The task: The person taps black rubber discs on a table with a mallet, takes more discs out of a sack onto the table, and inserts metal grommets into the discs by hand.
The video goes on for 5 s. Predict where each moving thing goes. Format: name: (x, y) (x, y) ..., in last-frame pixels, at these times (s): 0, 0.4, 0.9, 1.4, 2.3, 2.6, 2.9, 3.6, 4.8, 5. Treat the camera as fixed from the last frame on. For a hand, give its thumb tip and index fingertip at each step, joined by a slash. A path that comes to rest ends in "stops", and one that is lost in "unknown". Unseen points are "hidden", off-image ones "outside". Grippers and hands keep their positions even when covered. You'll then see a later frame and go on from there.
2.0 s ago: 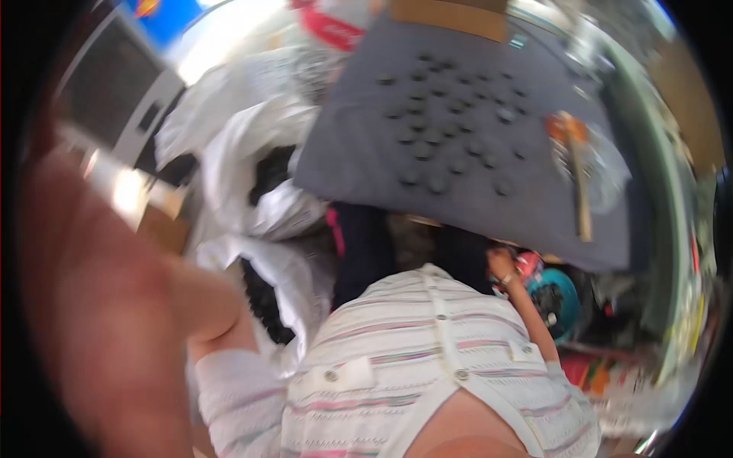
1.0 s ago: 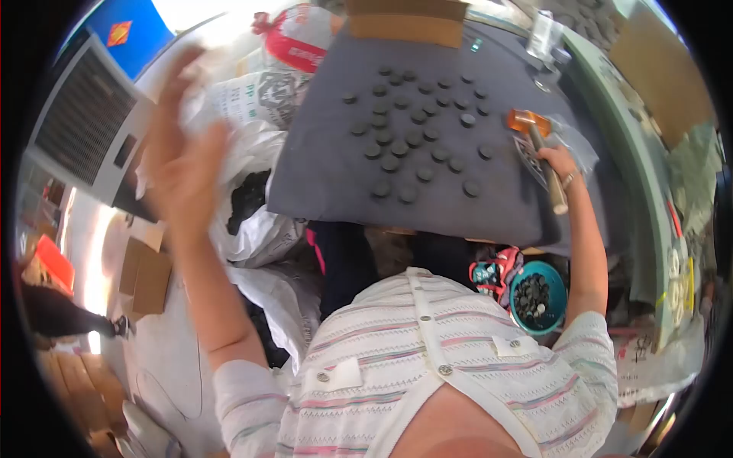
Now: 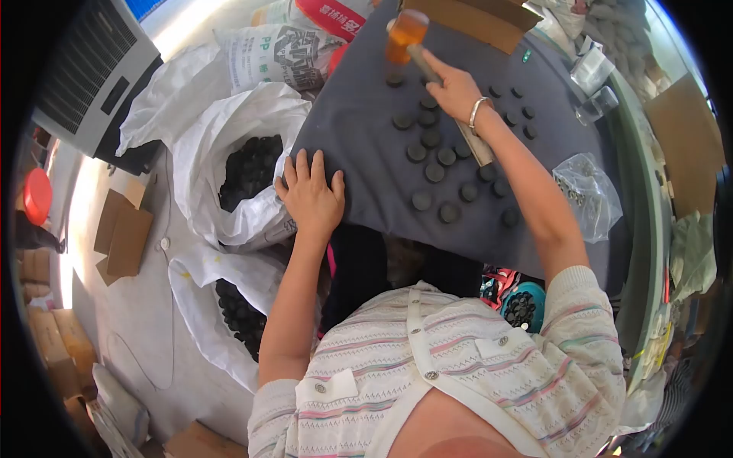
orange-headed mallet with wooden handle: (429, 72) (440, 85) (439, 143) (461, 135) (487, 116) (474, 106) (481, 97) (481, 97) (477, 82) (482, 73)
right hand: (430, 87)/(421, 51) (438, 94)/(430, 56) (443, 157)/(431, 114) (457, 145)/(448, 102) (473, 126)/(467, 86) (467, 115)/(461, 75) (472, 107)/(469, 69) (468, 111)/(464, 75) (471, 85)/(469, 55) (474, 83)/(470, 51)

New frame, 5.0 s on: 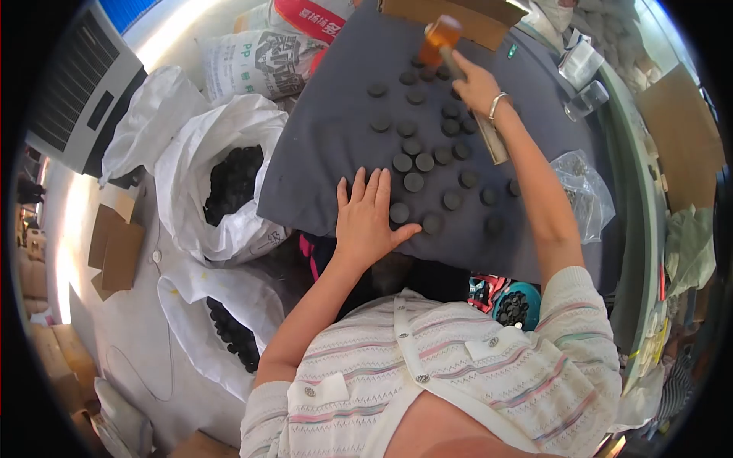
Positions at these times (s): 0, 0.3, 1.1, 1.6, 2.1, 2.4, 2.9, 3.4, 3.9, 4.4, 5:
orange-headed mallet with wooden handle: (459, 77) (454, 80) (462, 57) (469, 62) (339, 46) (327, 53) (329, 61) (535, 71) (485, 72) (479, 87) (501, 99)
right hand: (455, 85)/(451, 52) (453, 76)/(448, 45) (459, 65)/(455, 37) (464, 68)/(459, 35) (335, 50)/(322, 25) (323, 55)/(306, 35) (326, 65)/(314, 35) (529, 83)/(530, 42) (482, 83)/(479, 51) (480, 93)/(476, 64) (501, 111)/(496, 75)

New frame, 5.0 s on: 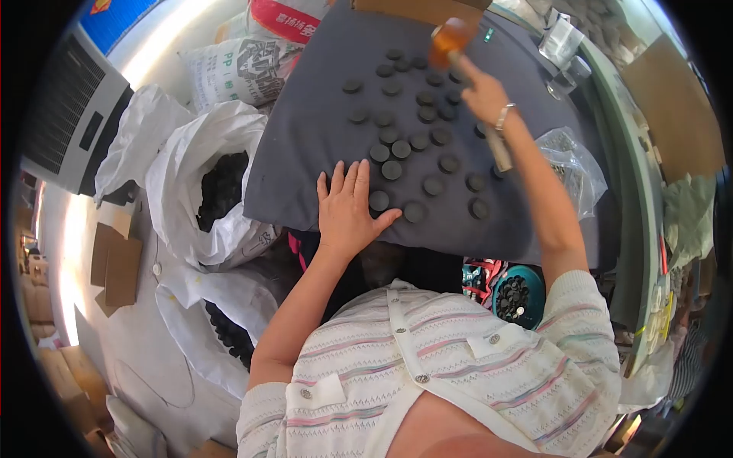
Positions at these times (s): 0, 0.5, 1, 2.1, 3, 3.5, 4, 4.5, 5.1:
orange-headed mallet with wooden handle: (467, 79) (473, 85) (493, 72) (477, 102) (463, 111) (493, 125) (461, 140) (466, 132) (466, 169)
right hand: (469, 91)/(460, 57) (474, 93)/(467, 58) (483, 87)/(485, 57) (479, 123)/(469, 82) (468, 120)/(456, 80) (490, 149)/(487, 106) (468, 156)/(454, 111) (465, 158)/(456, 113) (467, 189)/(460, 141)

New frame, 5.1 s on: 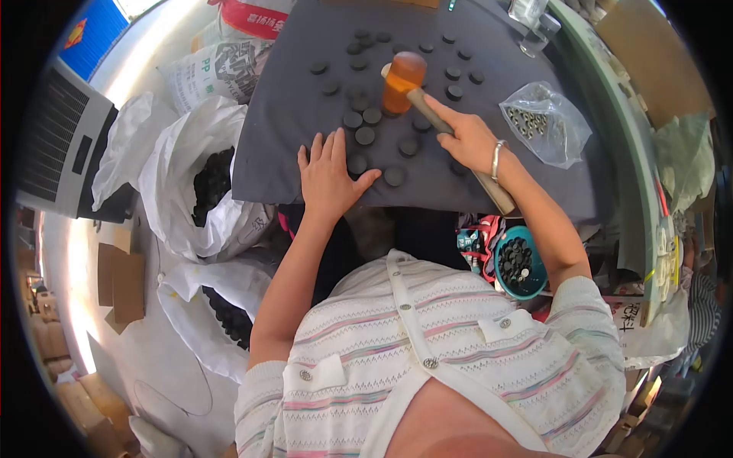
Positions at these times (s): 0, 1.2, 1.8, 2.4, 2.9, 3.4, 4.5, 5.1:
orange-headed mallet with wooden handle: (436, 119) (388, 123) (379, 117) (371, 105) (365, 103) (413, 140) (403, 167) (436, 196)
left hand: (374, 175)/(338, 132) (371, 170)/(334, 133) (370, 171)/(338, 141) (369, 172)/(337, 140) (370, 172)/(339, 139) (371, 174)/(335, 134) (382, 203)/(319, 154) (400, 202)/(344, 149)
right hand: (441, 138)/(427, 94) (410, 148)/(381, 104) (396, 142)/(367, 98) (383, 119)/(354, 80) (379, 117)/(351, 79) (431, 165)/(405, 119) (427, 192)/(398, 151) (454, 221)/(429, 184)

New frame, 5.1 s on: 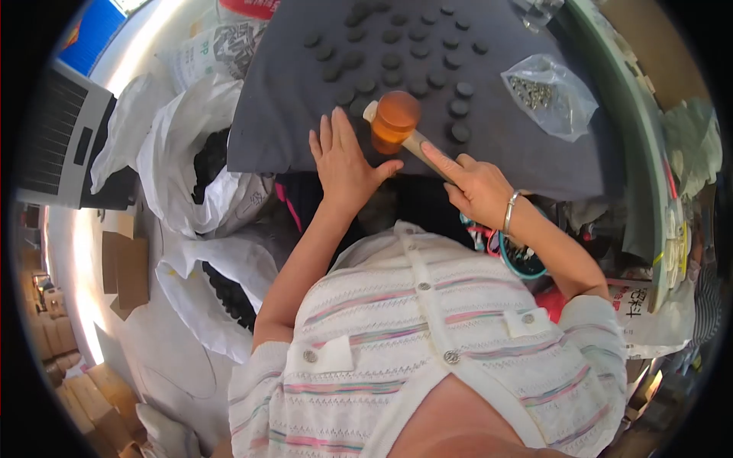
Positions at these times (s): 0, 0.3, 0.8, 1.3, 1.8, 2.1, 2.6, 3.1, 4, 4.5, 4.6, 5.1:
orange-headed mallet with wooden handle: (433, 159) (435, 162) (452, 129) (442, 136) (500, 160) (505, 156) (514, 120) (502, 111) (472, 96) (489, 67) (496, 56) (476, 54)
left hand: (397, 167)/(337, 113) (396, 161)/(340, 108) (413, 162)/(360, 104) (414, 157)/(364, 100) (453, 162)/(426, 101) (459, 151)/(433, 94) (457, 148)/(427, 93) unknown
right hand: (453, 186)/(425, 146) (459, 183)/(433, 139) (465, 157)/(448, 107) (459, 159)/(442, 111) (508, 194)/(502, 143) (514, 181)/(509, 132) (515, 156)/(507, 108) (507, 135)/(500, 90) (484, 111)/(473, 62) (491, 82)/(481, 39) (495, 80)/(488, 37) (478, 63)/(468, 29)

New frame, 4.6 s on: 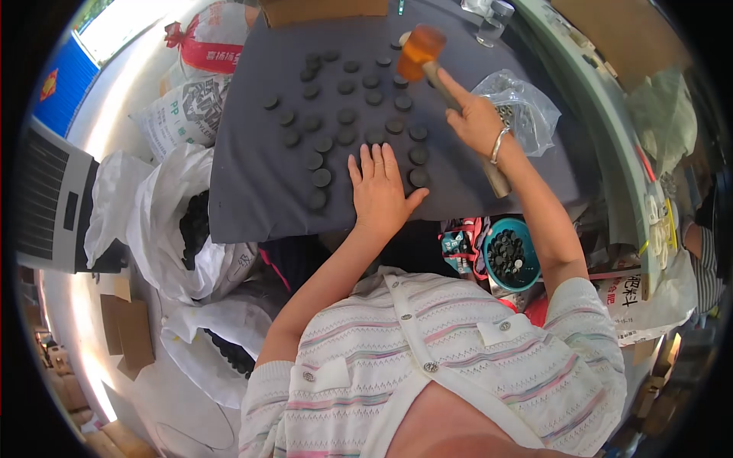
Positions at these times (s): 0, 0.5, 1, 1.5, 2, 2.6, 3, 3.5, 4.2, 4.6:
orange-headed mallet with wooden handle: (447, 95) (429, 92) (450, 73) (458, 97) (429, 60) (417, 36) (410, 49) (354, 48) (400, 86) (407, 107)
left hand: (421, 192)/(384, 148) (419, 192)/(385, 148) (421, 188)/(387, 143) (421, 189)/(389, 146) (420, 189)/(388, 145) (421, 189)/(391, 147) (420, 189)/(392, 147) (418, 190)/(392, 147) (418, 191)/(401, 156) (416, 199)/(420, 181)
right hand: (449, 120)/(437, 76) (432, 101)/(418, 68) (452, 83)/(444, 46) (460, 100)/(450, 66) (429, 62)/(420, 37) (415, 42)/(408, 19) (410, 52)/(400, 29) (356, 51)/(337, 28) (404, 95)/(385, 62) (413, 117)/(395, 79)

